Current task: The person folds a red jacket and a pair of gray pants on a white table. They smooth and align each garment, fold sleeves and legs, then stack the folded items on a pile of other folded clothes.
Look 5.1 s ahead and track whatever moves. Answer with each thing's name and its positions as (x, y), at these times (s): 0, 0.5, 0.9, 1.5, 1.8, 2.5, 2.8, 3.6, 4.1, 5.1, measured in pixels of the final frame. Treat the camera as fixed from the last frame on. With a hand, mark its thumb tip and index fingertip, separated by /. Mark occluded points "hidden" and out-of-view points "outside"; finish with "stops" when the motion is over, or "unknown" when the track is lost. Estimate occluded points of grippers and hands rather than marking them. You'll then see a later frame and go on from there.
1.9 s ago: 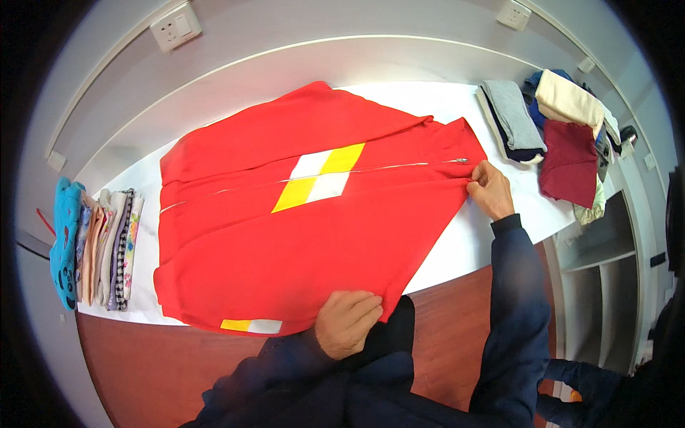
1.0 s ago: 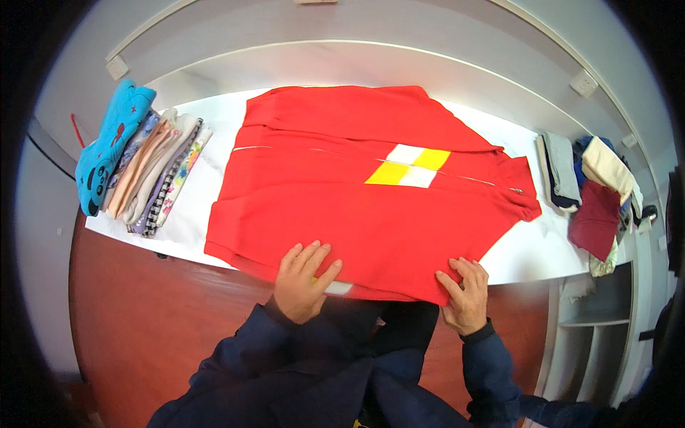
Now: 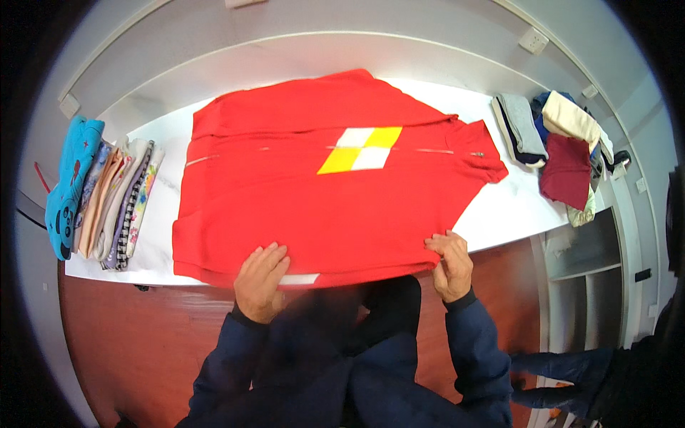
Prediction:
red zip jacket: (321, 180) (322, 180) (309, 190) (308, 177) (312, 173) (311, 181) (313, 162) (329, 162) (334, 160) (325, 186)
left hand: (277, 278)/(285, 260) (239, 274)/(244, 256) (208, 267)/(208, 253) (231, 262)/(223, 241) (234, 260)/(224, 239) (200, 271)/(203, 252) (195, 214)/(191, 204) (193, 205)/(180, 190) (284, 217)/(287, 190) (204, 228)/(200, 198)
right hand: (439, 258)/(430, 246) (441, 255)/(429, 240) (450, 248)/(447, 241) (451, 260)/(447, 223) (452, 249)/(445, 227) (459, 242)/(458, 235) (472, 196)/(473, 203) (443, 192)/(454, 189) (419, 183)/(419, 171) (430, 222)/(428, 200)

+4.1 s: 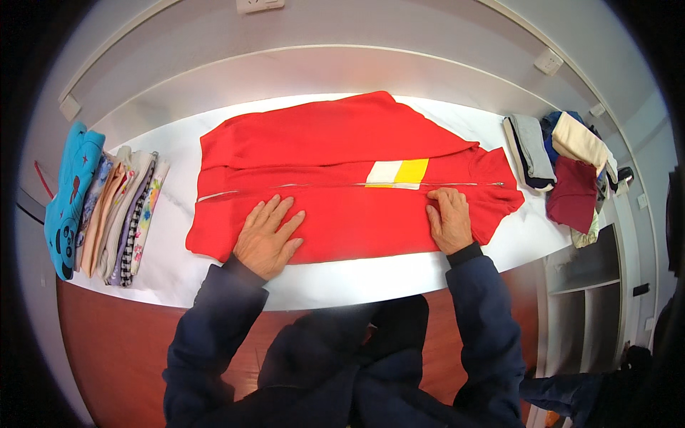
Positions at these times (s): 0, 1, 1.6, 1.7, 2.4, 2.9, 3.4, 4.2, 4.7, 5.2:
red zip jacket: (348, 182) (338, 209) (340, 210) (336, 210) (358, 218) (357, 218) (336, 214) (330, 225) (325, 225) (320, 224)
left hand: (297, 240)/(299, 212) (216, 255)/(211, 223) (267, 154)/(263, 143) (268, 153)/(264, 141) (379, 121)/(386, 113) (379, 117)/(374, 107) (273, 148)/(272, 133) (226, 179)/(232, 167) (204, 191)/(210, 180) (202, 192)/(207, 177)
right hand: (431, 207)/(432, 195) (442, 248)/(441, 227) (416, 116)/(416, 121) (402, 113)/(405, 119) (448, 155)/(448, 149) (447, 157)/(447, 150) (401, 122)/(401, 117) (432, 179)/(421, 170) (431, 195)/(420, 188) (436, 187)/(425, 174)

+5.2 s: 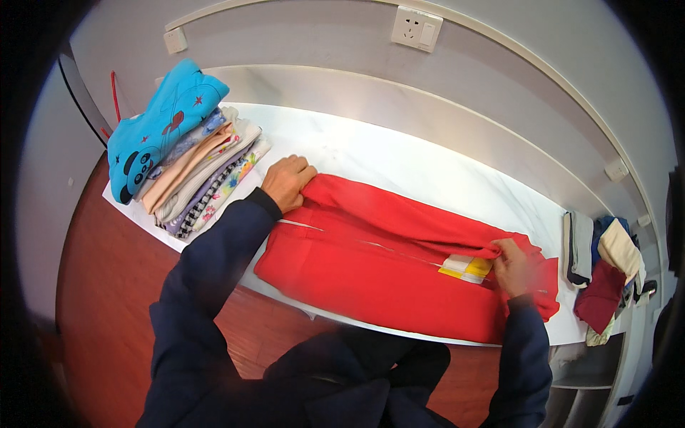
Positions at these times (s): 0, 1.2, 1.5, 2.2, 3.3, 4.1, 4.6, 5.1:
red zip jacket: (398, 259) (449, 274) (457, 279) (478, 276) (468, 274) (452, 266) (445, 265) (430, 260)
left hand: (298, 187)/(310, 175) (488, 287)/(499, 257) (486, 295)/(494, 263) (450, 279)/(472, 257) (496, 269)/(500, 241) (486, 292)/(495, 266) (491, 296)/(498, 269) (496, 297)/(500, 271)
right hand: (498, 259)/(494, 245) (502, 309)/(509, 295) (536, 325)/(545, 316) (522, 322)/(525, 320) (518, 319)/(525, 317) (522, 315)/(546, 306) (537, 312)/(538, 303) (533, 305)/(535, 297)

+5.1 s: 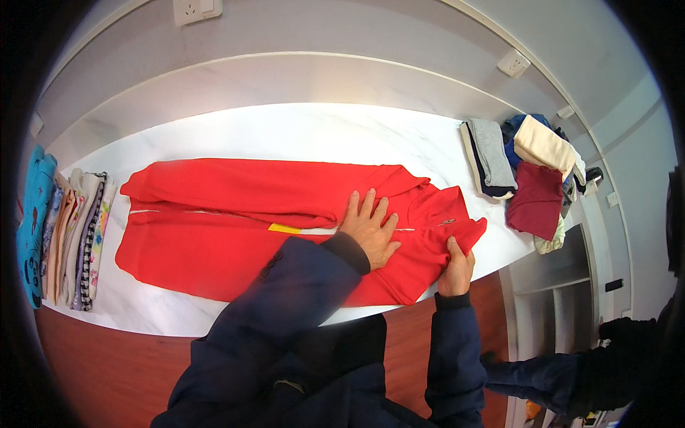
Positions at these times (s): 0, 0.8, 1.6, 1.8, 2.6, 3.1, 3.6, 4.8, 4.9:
red zip jacket: (305, 230) (301, 223) (267, 224) (272, 228) (267, 254) (250, 253) (251, 250) (244, 252) (244, 250)
left hand: (397, 244)/(392, 213) (396, 227)/(395, 208) (346, 188)/(341, 162) (344, 199)/(333, 164) (254, 269)/(250, 240) (232, 283)/(213, 262) (239, 321)/(228, 307) (243, 295)/(239, 291) (245, 295)/(240, 286)
right hand: (449, 237)/(450, 227) (455, 225)/(455, 215) (357, 271)/(369, 235) (404, 273)/(410, 244) (396, 246)/(403, 220) (365, 250)/(365, 230) (367, 253)/(368, 240) (339, 259)/(346, 242) (332, 261)/(341, 244)

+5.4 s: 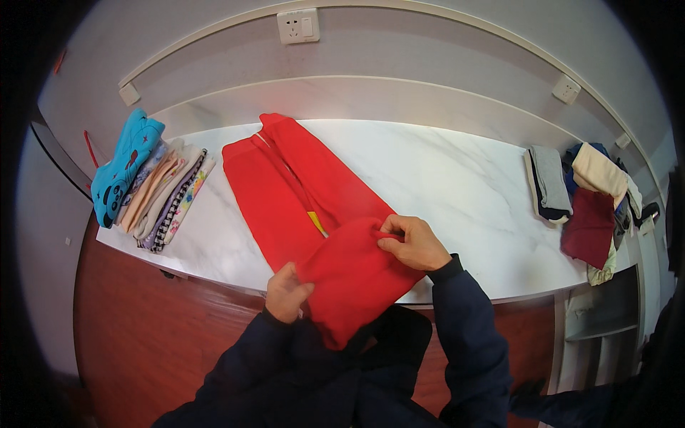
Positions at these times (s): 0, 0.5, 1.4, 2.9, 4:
red zip jacket: (323, 227) (320, 227) (325, 229) (320, 242) (283, 217)
left hand: (310, 286)/(312, 270) (328, 292)/(333, 272) (313, 276)/(311, 253) (314, 313)/(316, 295) (243, 267)/(249, 247)
right hand: (381, 242)/(387, 238) (392, 251)/(380, 238) (382, 235)/(388, 226) (430, 258)/(427, 249) (347, 277)/(336, 247)

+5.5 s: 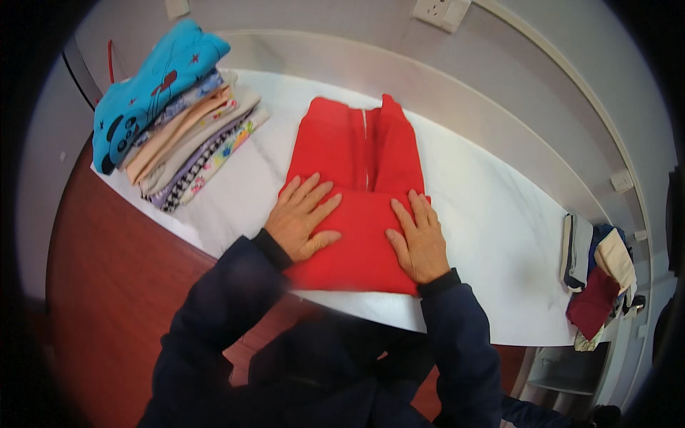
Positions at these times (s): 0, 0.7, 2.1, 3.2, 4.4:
red zip jacket: (356, 203) (355, 257) (359, 254) (357, 249) (364, 186)
left hand: (337, 237)/(337, 195) (318, 308)/(323, 259) (333, 258)/(334, 244) (291, 285)/(296, 257) (309, 209)/(316, 174)
right hand: (387, 230)/(395, 199) (390, 301)/(402, 264) (419, 337)/(416, 309) (415, 298)/(419, 268) (418, 228)/(414, 190)

